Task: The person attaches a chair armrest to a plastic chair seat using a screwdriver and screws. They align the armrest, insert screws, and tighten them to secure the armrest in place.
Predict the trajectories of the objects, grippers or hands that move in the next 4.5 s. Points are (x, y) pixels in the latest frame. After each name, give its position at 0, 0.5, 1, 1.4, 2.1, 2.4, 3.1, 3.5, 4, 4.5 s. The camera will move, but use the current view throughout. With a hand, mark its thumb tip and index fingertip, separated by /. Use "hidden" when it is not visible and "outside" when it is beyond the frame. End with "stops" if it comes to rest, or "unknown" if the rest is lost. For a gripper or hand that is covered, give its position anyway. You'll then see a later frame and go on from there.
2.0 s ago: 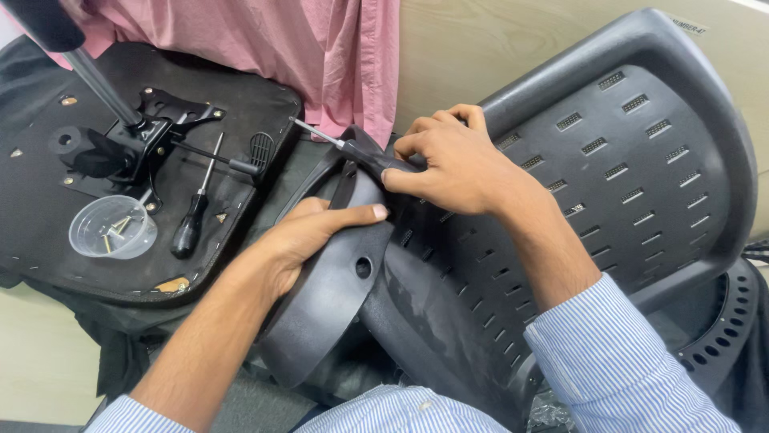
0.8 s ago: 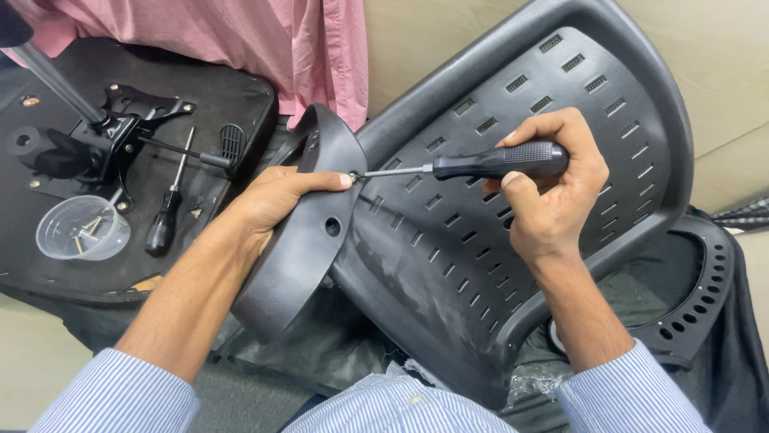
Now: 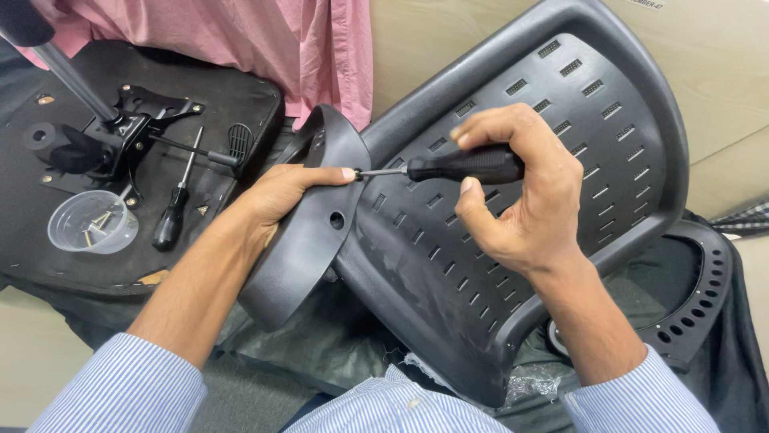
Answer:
short black-handled screwdriver: (447, 166) (415, 170) (420, 157) (404, 147) (398, 161) (411, 179) (419, 177) (426, 120) (340, 62) (297, 74)
right hand: (471, 177)/(471, 140) (404, 167)/(416, 147) (409, 144)/(434, 131) (428, 148)/(407, 115) (411, 179)/(393, 132) (372, 180)/(376, 152) (404, 147)/(411, 129) (428, 113)/(435, 73) (356, 71)/(352, 37) (293, 77)/(285, 43)

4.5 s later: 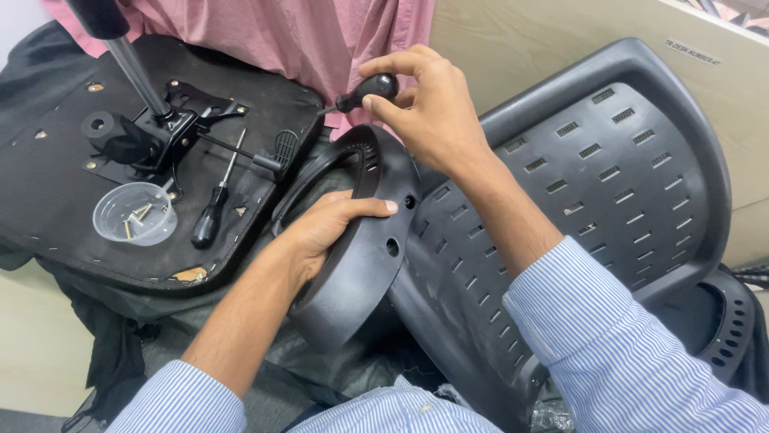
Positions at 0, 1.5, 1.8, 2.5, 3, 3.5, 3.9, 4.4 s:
short black-handled screwdriver: (361, 94) (275, 85) stops
long black-handled flathead screwdriver: (220, 192) (220, 192) (218, 185) (329, 165) (343, 147) (356, 133) (410, 133) (505, 175)
left hand: (392, 208)/(397, 207) (280, 201)/(292, 195) (232, 215)/(218, 188) (341, 173)/(340, 155) (366, 135)/(330, 125) (395, 223)/(390, 220) (395, 226)/(397, 215) (390, 213)/(390, 209)
right hand: (367, 100)/(363, 67) (376, 193)/(401, 152) (376, 193)/(400, 152) (390, 163)/(370, 163) (381, 187)/(377, 156) (389, 172)/(387, 149) (433, 184)/(434, 161) (526, 186)/(533, 175)

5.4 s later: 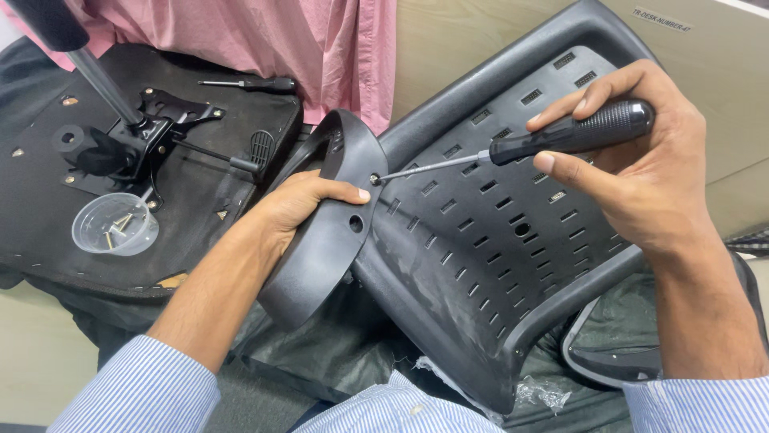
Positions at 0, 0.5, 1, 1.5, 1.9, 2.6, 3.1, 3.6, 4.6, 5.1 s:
long black-handled flathead screwdriver: (511, 148) (500, 149) (497, 151) (456, 148) (449, 158) (403, 131) (419, 138) (411, 143) (427, 134) (450, 131)
right hand: (539, 156)/(585, 107) (525, 154)/(567, 102) (525, 164)/(560, 114) (474, 152)/(458, 93) (475, 154)/(458, 133) (524, 90)/(454, 96) (451, 65)/(476, 92) (525, 59)/(482, 129) (505, 97)/(485, 85) (560, 84)/(523, 92)

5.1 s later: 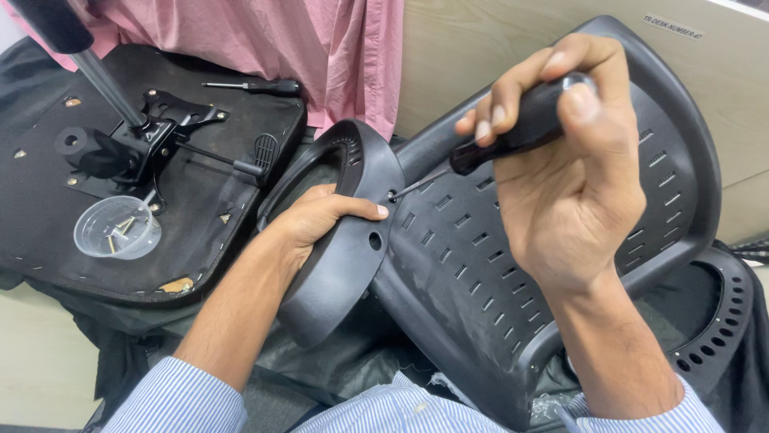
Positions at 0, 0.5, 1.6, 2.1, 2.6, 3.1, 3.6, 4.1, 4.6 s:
long black-handled flathead screwdriver: (475, 153) (487, 149) (474, 165) (470, 169) (459, 192) (466, 192) (467, 193) (474, 177) (471, 187)
black plastic loop armrest: (346, 238) (345, 238) (331, 244) stops
right hand: (584, 102)/(543, 108) (584, 92)/(587, 92) (590, 126)/(554, 123) (559, 143)/(537, 118) (583, 154)/(531, 208) (580, 161)/(542, 195) (556, 178)/(529, 205) (493, 187)/(513, 135) (486, 212)/(493, 161)

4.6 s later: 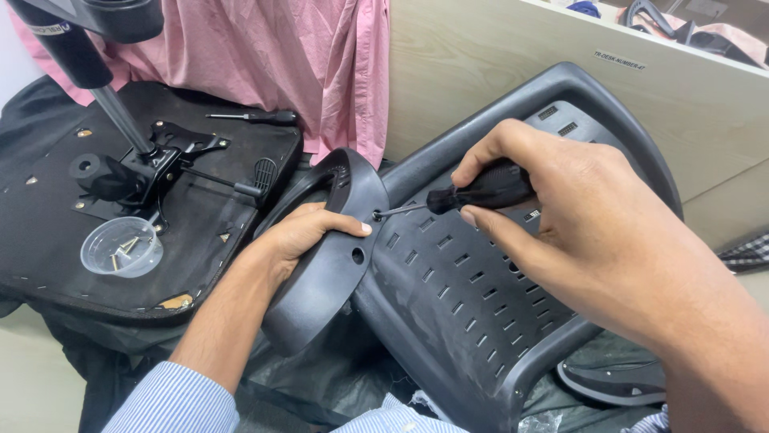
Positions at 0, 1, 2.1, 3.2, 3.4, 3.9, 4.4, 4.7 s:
long black-handled flathead screwdriver: (452, 198) (440, 216) (453, 205) (452, 202) (447, 206) (447, 196) (426, 204) (432, 199)
right hand: (466, 220)/(470, 176) (453, 240)/(458, 200) (478, 232)/(485, 192) (474, 229)/(484, 175) (470, 236)/(471, 182) (455, 193)/(493, 164) (449, 233)/(436, 183) (454, 222)/(472, 177)

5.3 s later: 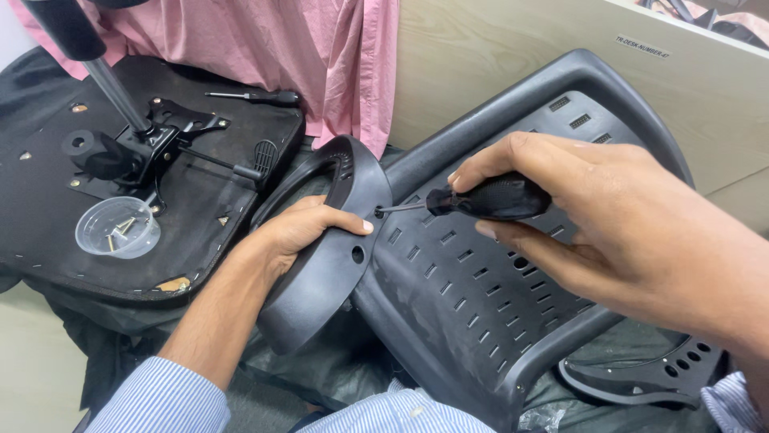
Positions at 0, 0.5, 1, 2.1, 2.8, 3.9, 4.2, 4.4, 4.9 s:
long black-handled flathead screwdriver: (452, 202) (459, 192) (455, 186) (448, 194) (479, 191) (442, 203) (447, 190) (448, 186) (543, 131)
left hand: (364, 228)/(368, 220) (364, 229)/(366, 222) (366, 232)/(366, 225) (364, 230)/(365, 222) (365, 232)/(365, 225) (362, 231)/(365, 224) (360, 231)/(364, 222) (361, 230)/(363, 223) (360, 278)/(346, 250)
right hand: (481, 238)/(466, 181) (478, 175)/(528, 164) (490, 206)/(488, 164) (471, 215)/(467, 161) (516, 207)/(510, 166) (467, 227)/(437, 189) (464, 208)/(461, 175) (463, 199)/(466, 172) (565, 124)/(581, 139)

